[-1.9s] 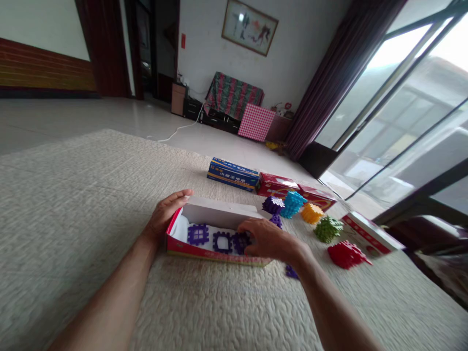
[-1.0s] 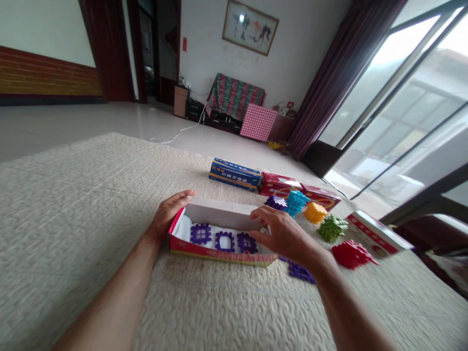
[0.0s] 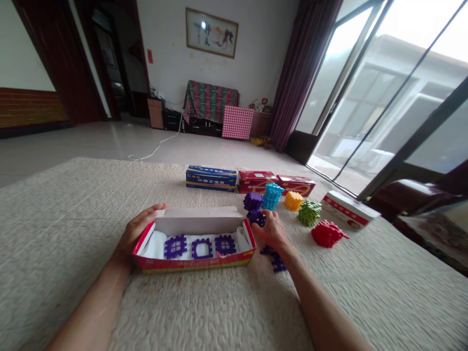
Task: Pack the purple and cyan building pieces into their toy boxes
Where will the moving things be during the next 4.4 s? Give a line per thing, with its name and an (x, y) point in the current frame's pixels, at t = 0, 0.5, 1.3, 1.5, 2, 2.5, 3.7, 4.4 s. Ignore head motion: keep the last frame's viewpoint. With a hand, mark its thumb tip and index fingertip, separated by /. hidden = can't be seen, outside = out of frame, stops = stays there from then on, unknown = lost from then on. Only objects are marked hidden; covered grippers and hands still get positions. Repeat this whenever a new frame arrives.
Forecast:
purple four-pane window piece: (258, 217) (258, 205) (174, 241) (173, 246) stops
left hand: (158, 212)/(164, 207) (157, 213)/(163, 207) (155, 212)/(164, 206) (149, 209)/(157, 202) (177, 218)/(185, 210) (175, 220)/(187, 219) (176, 219)/(185, 221) (178, 217)/(183, 223)
right hand: (256, 223)/(261, 213) (255, 209)/(259, 196) (170, 245)/(178, 235) (176, 238)/(181, 231) (248, 226)/(247, 215) (250, 243)/(245, 233) (250, 241)/(243, 234) (264, 223)/(262, 211)

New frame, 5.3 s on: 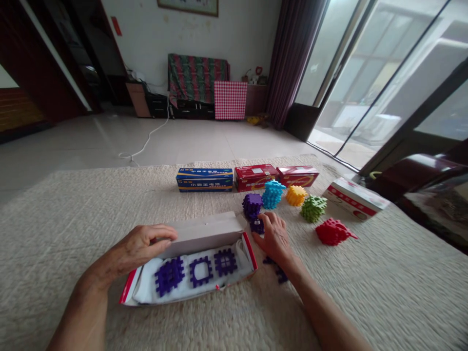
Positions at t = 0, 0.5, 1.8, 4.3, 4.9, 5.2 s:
purple four-pane window piece: (257, 224) (258, 225) hidden (226, 260) stops
solid purple square piece: (252, 200) (252, 200) (252, 200) (249, 201) (241, 211) (204, 263)
left hand: (170, 243)/(177, 243) (163, 245)/(177, 247) (160, 245)/(172, 250) (164, 245)/(175, 250) (162, 245)/(173, 248) (159, 245)/(170, 251)
right hand: (257, 231)/(256, 218) (256, 230)/(257, 216) (225, 233)/(222, 228) (256, 205)/(245, 194) (238, 221)/(230, 205) (198, 280)/(183, 261)

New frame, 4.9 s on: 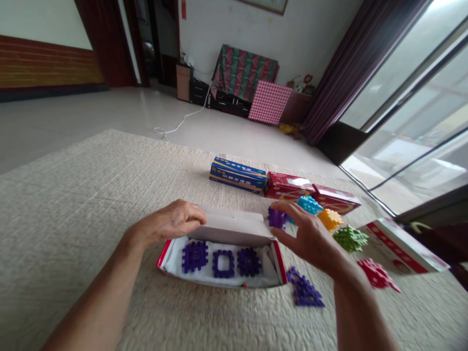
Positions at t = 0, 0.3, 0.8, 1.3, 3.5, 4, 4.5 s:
solid purple square piece: (277, 217) (231, 257) (194, 257) stops
purple square frame piece: hidden hidden hidden (280, 209) (225, 257) stops
solid purple square piece: hidden hidden hidden hidden (279, 209) (285, 210) (252, 257)
right hand: (277, 228)/(272, 208) (228, 271)/(218, 248) (194, 267)/(184, 251) (293, 212)/(288, 203) (286, 220)/(277, 202) (287, 216)/(283, 203) (265, 268)/(252, 241)

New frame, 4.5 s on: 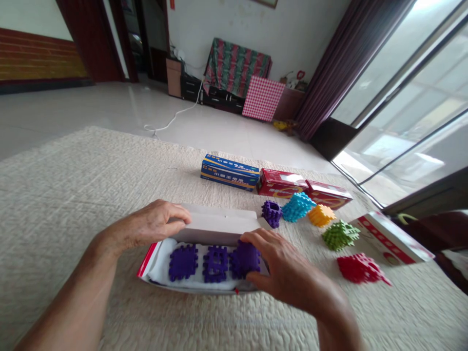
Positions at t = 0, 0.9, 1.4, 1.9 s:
purple square frame piece: (272, 208) (272, 208) (272, 211) (283, 213)
right hand: (257, 271)/(244, 243) (286, 216)/(279, 198) (277, 219)/(270, 207) (281, 217)/(277, 205)

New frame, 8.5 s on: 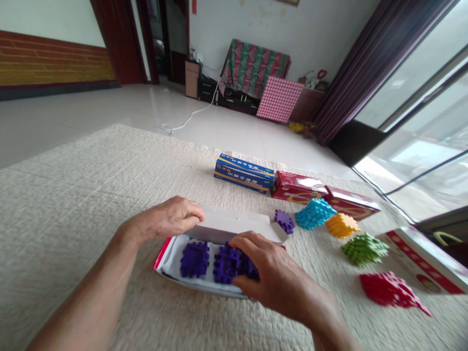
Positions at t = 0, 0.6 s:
purple square frame piece: (234, 258) (199, 256)
right hand: (239, 277)/(228, 248) (206, 274)/(202, 247)

